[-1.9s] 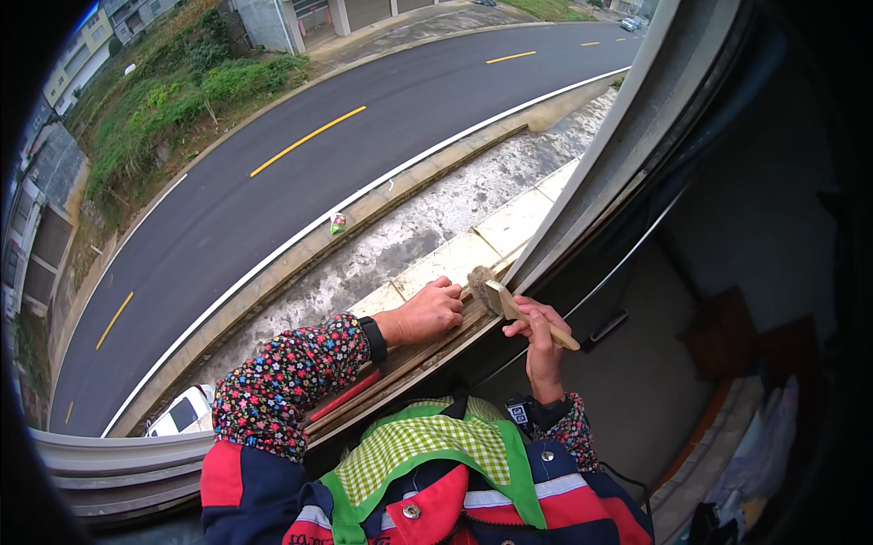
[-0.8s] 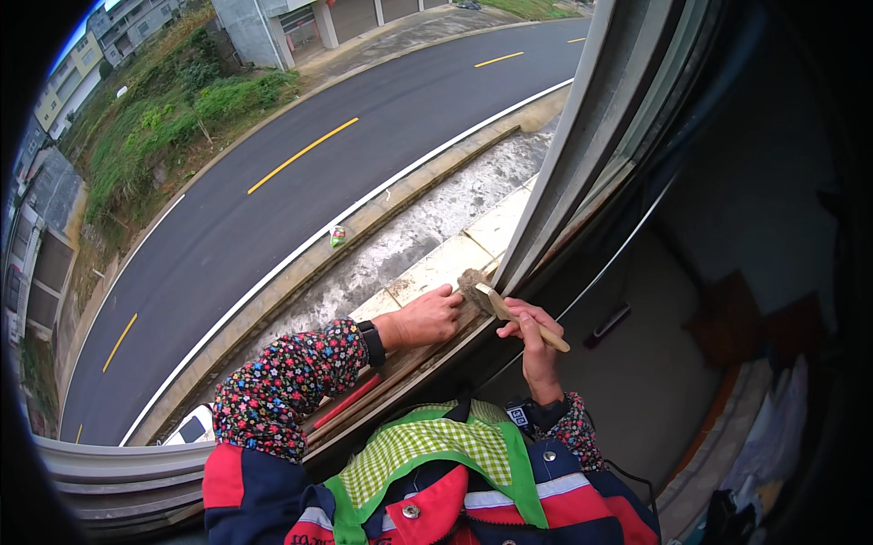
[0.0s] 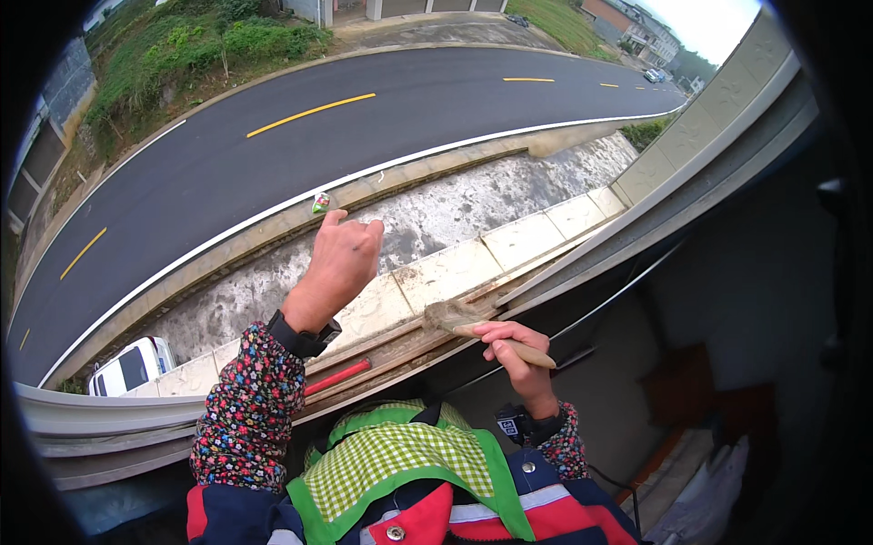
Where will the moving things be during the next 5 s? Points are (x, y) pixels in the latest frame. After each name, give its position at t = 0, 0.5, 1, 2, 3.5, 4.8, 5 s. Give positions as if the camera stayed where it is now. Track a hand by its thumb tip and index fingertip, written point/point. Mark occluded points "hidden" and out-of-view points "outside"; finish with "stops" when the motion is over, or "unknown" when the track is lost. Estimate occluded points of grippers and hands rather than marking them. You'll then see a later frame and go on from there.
wooden-handled paintbrush: (484, 334) (480, 321) (441, 349) (511, 396) hidden (480, 272) (485, 275)
left hand: (370, 240)/(370, 242) (322, 293)/(323, 290) (312, 331)/(311, 329) (326, 418)/(301, 380) (312, 434)/(289, 397) (312, 403)/(301, 384) (312, 402)/(301, 383)
right hand: (495, 346)/(483, 341) (471, 334)/(467, 327) (442, 366)/(440, 359) (514, 403)/(506, 402) (459, 441)/(456, 424) (471, 271)/(481, 272) (481, 274)/(491, 274)

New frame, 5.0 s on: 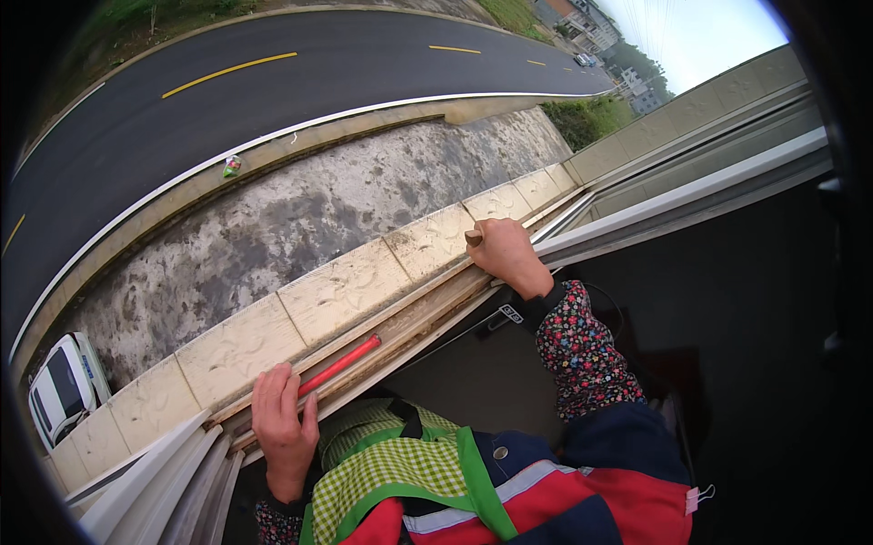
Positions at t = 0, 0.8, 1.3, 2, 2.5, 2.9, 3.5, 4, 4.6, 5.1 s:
wooden-handled paintbrush: (476, 241) (488, 257) (466, 286) (371, 288) (354, 274) (394, 285) (437, 336) (436, 348) (487, 322) (489, 316)
red-handled chisel: (345, 361) (345, 361) (345, 361) (345, 361) (345, 361) (345, 361) (345, 361) (345, 361) (356, 352) (365, 346)
left hand: (308, 396)/(295, 377) (306, 398)/(297, 387) (306, 396)/(295, 382) (306, 393)/(296, 382) (307, 390)/(296, 380) (306, 390)/(297, 380) (322, 385)/(322, 376) (327, 382)/(329, 371) (329, 370)/(334, 360) (339, 366)/(359, 338)
right hand: (473, 241)/(481, 240) (475, 257)/(482, 253) (461, 278)/(468, 282) (389, 282)/(389, 283) (379, 252)/(376, 254) (412, 265)/(408, 269) (437, 327)/(432, 339) (446, 333)/(450, 335) (487, 318)/(485, 315) (492, 314)/(487, 313)

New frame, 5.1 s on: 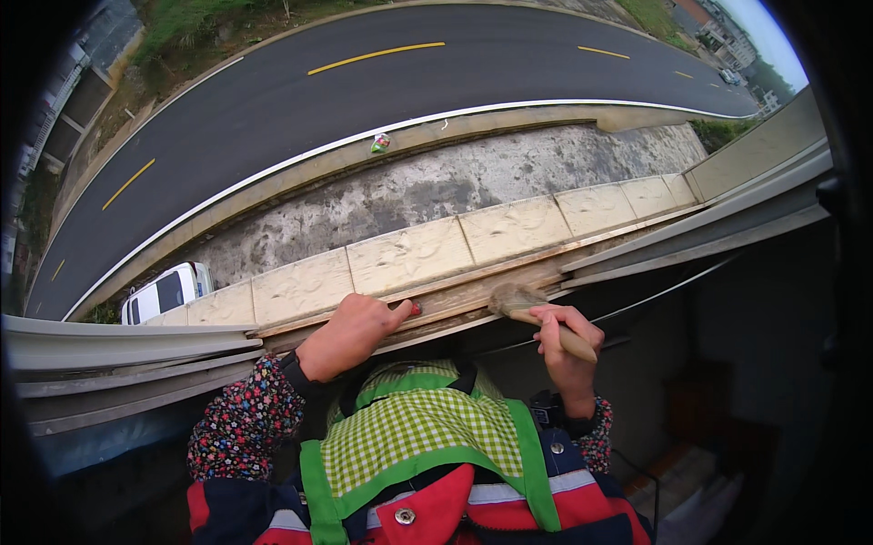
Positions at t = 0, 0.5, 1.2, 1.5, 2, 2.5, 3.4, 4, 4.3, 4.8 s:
wooden-handled paintbrush: (540, 317) (542, 314) (559, 308) (558, 311) (561, 316) (570, 322) (610, 328) (645, 347) (651, 353) (642, 346)
red-handled chisel: (406, 312) (394, 318) (298, 343) (333, 355) (342, 362) (354, 358) (439, 327) (450, 328) (493, 306) (509, 303)
left hand: (381, 325)/(408, 305) (370, 324)/(391, 306) (328, 344)/(314, 345) (301, 362)/(302, 372) (309, 384)/(311, 372) (325, 385)/(338, 358) (403, 353)/(420, 332) (409, 357)/(439, 331) (451, 330)/(479, 309) (465, 328)/(492, 306)
right hand: (544, 316)/(539, 313) (533, 304)/(536, 305) (548, 292)/(546, 296) (551, 296)/(546, 299) (554, 303)/(552, 304) (566, 309)/(562, 308) (617, 314)/(610, 313) (659, 339)/(651, 338) (665, 346)/(655, 345) (655, 339)/(646, 339)

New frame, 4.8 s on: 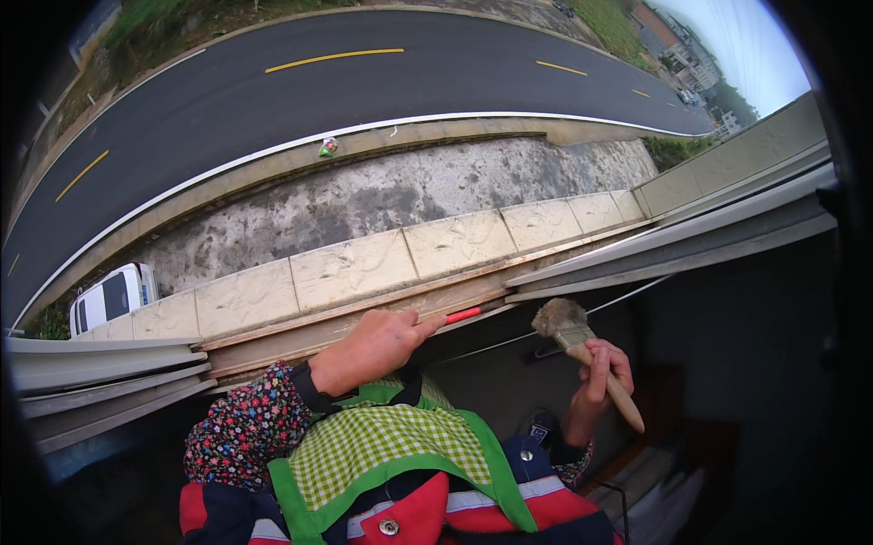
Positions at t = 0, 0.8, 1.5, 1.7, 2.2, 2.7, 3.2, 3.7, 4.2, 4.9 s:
wooden-handled paintbrush: (589, 358) (598, 365) (618, 361) (622, 362) (632, 373) (632, 384) (630, 391) (622, 376) (605, 362) (606, 360)
red-handled chisel: (454, 317) (481, 277) (477, 276) (504, 264) (541, 254) (553, 246) (558, 246) (551, 249) (458, 288) (510, 266)
left hand: (410, 342)/(437, 320) (448, 298)/(475, 275) (446, 300)/(471, 274) (476, 290)/(498, 265) (514, 276)/(524, 262) (526, 271)/(535, 258) (533, 269)/(541, 253) (523, 272)/(537, 253) (424, 321)/(454, 287) (483, 298)/(504, 268)
right hand: (602, 351)/(593, 351) (611, 355)/(601, 357) (621, 345)/(612, 348) (622, 346)/(617, 350) (620, 355)/(618, 358) (619, 366)/(621, 369) (615, 371)/(620, 372) (615, 357)/(612, 363) (602, 343)/(596, 346) (603, 339)/(596, 341)

